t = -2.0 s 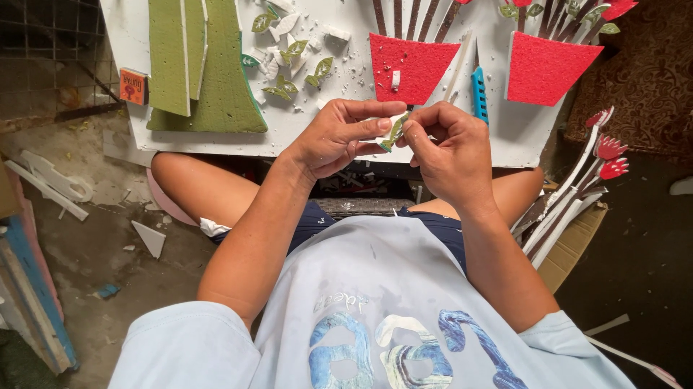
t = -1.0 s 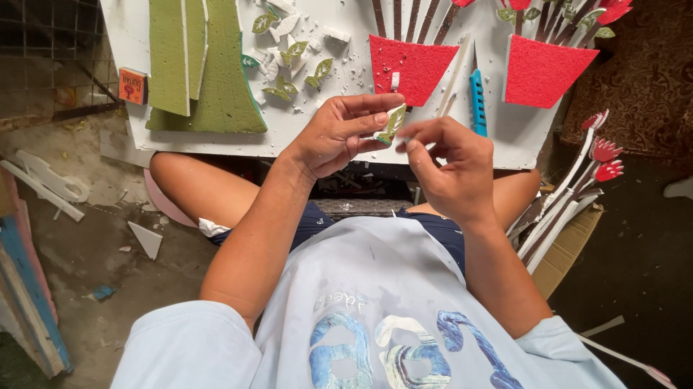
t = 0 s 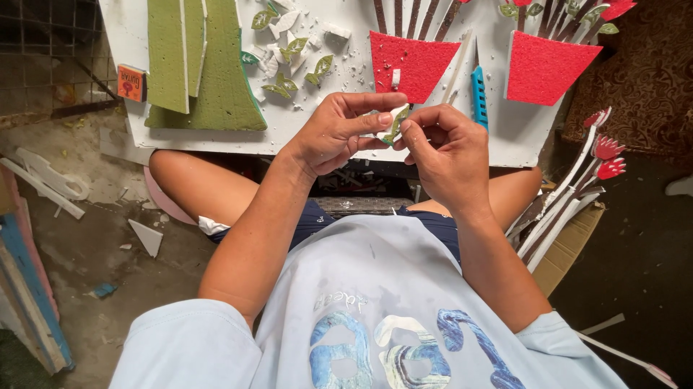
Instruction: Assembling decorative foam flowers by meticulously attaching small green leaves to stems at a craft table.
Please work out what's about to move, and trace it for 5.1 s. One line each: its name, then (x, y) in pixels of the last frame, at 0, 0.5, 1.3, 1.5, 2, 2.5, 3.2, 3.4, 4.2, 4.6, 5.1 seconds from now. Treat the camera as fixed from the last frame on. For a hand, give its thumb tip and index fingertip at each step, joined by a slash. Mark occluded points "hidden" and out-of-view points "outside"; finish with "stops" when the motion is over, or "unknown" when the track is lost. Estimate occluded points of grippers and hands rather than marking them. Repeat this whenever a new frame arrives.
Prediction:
green foam leaf sprig: (396, 124) (396, 127) (395, 128) (395, 128) (396, 127) (396, 128) (395, 129) (396, 129) (390, 111) (368, 101) (357, 113)
knife with long tan handle: hidden hidden hidden hidden hidden hidden hidden hidden (427, 177) (438, 160) (418, 139)
left hand: (388, 117)/(397, 95) (389, 118)/(396, 96) (390, 119)/(399, 99) (390, 119)/(399, 98) (389, 120)/(396, 97) (389, 121)/(396, 99) (390, 121)/(397, 97) (390, 122)/(398, 98) (389, 127)/(390, 92) (368, 95)/(369, 83) (354, 125)/(348, 114)
right hand: (406, 124)/(404, 130) (406, 127)/(402, 135) (402, 131)/(402, 139) (404, 130)/(403, 138) (408, 126)/(404, 133) (402, 129)/(402, 138) (400, 131)/(404, 140) (403, 130)/(404, 141) (411, 114)/(409, 119) (413, 114)/(415, 118) (410, 126)/(410, 129)

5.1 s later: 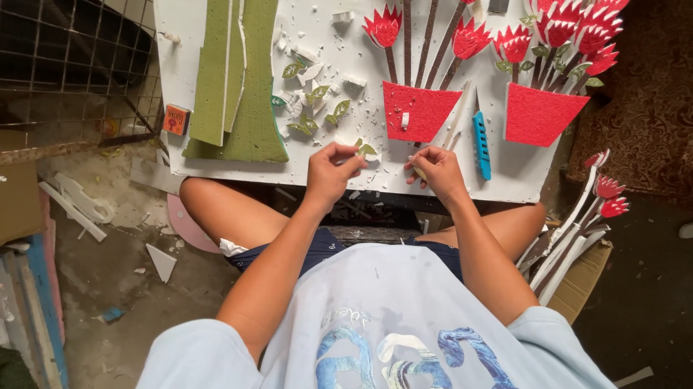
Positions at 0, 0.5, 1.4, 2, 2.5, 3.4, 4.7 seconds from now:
green foam leaf sprig: (336, 142) (336, 142) (351, 144) (355, 140) (374, 139) (396, 149) (397, 150)
knife with long tan handle: (420, 173) (412, 174) (411, 176) (410, 177) (429, 195) hidden hidden
left hand: (362, 159)/(357, 150) (332, 133)/(329, 132) (338, 154)/(345, 136) (343, 143)/(345, 124) (365, 146)/(361, 126) (374, 138)/(381, 123) (381, 141)/(385, 124)
right hand: (413, 161)/(412, 163) (408, 160)/(406, 164) (407, 161)/(406, 165) (405, 162)/(404, 166) (411, 156)/(410, 158) (400, 143)/(398, 147) (402, 142)/(396, 150)

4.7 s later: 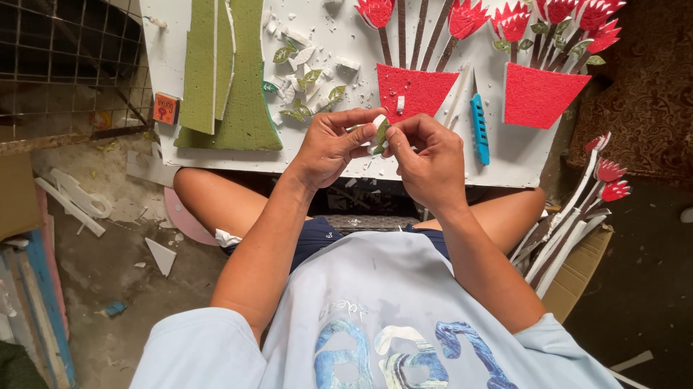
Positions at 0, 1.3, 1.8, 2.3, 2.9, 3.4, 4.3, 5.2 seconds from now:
green foam leaf sprig: (380, 134) (381, 133) (384, 136) (385, 135) (381, 120) (379, 126) (385, 126) (385, 129)
left hand: (372, 128)/(376, 110) (374, 124)/(379, 108) (376, 128)/(383, 112) (375, 128)/(382, 111) (368, 120)/(371, 101) (361, 119)/(371, 109) (373, 129)/(377, 115) (375, 132)/(378, 119)
right hand: (393, 128)/(387, 137) (389, 138)/(386, 146) (394, 127)/(390, 135) (390, 137)/(387, 147) (403, 132)/(399, 140) (404, 125)/(402, 131) (394, 123)/(392, 131) (393, 123)/(391, 132)

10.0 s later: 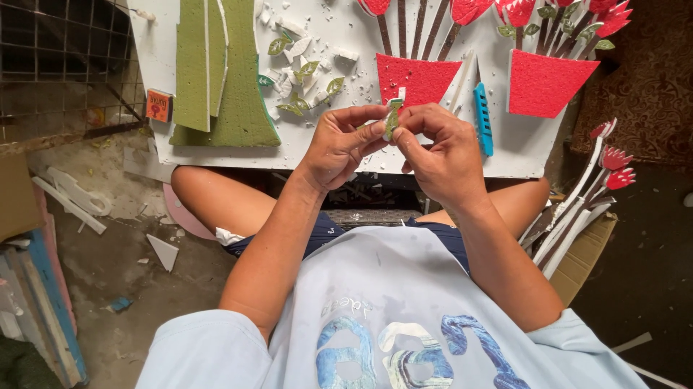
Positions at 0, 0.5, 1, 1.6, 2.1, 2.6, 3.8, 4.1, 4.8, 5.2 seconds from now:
green foam leaf sprig: (392, 120) (391, 120) (392, 119) (388, 120) (387, 124) (385, 124) (385, 132) (383, 133) (365, 116) (367, 118)
knife with long tan handle: hidden hidden hidden (423, 182) (435, 190) (429, 181) hidden hidden hidden hidden
left hand: (380, 125)/(383, 110) (380, 126)/(383, 110) (381, 123)/(382, 106) (376, 122)/(381, 107) (385, 127)/(384, 112) (374, 135)/(383, 111) (379, 124)/(388, 106) (377, 121)/(387, 105) (374, 120)/(370, 94) (362, 99)/(370, 91)
right hand: (396, 128)/(396, 138) (396, 129)/(395, 141) (395, 132)/(393, 140) (406, 121)/(403, 129) (401, 121)/(400, 128) (402, 120)/(401, 125) (392, 121)/(391, 130) (393, 134)/(396, 141) (410, 138)/(407, 141) (406, 142)/(402, 145)

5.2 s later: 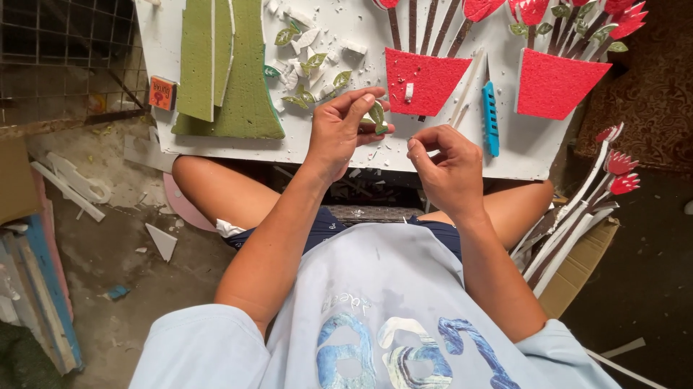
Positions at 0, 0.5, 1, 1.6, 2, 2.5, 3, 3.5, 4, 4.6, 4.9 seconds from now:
green foam leaf sprig: (376, 117) (382, 118) (383, 121) (389, 123) (398, 125) stops
left hand: (372, 97)/(380, 89) (381, 109)/(382, 91) (374, 95)/(387, 96) (390, 130)/(396, 92) (399, 127)/(397, 98) (395, 130)/(395, 101) (394, 131)/(394, 102) (394, 128)/(393, 102) stops
right hand: (415, 143)/(410, 146) (415, 144)/(411, 146) (408, 143)/(405, 143) (412, 129)/(408, 134) (414, 123)/(409, 129) (411, 121)/(407, 128) (411, 117)/(406, 126) (405, 126)/(402, 136) (414, 118)/(408, 128) stops

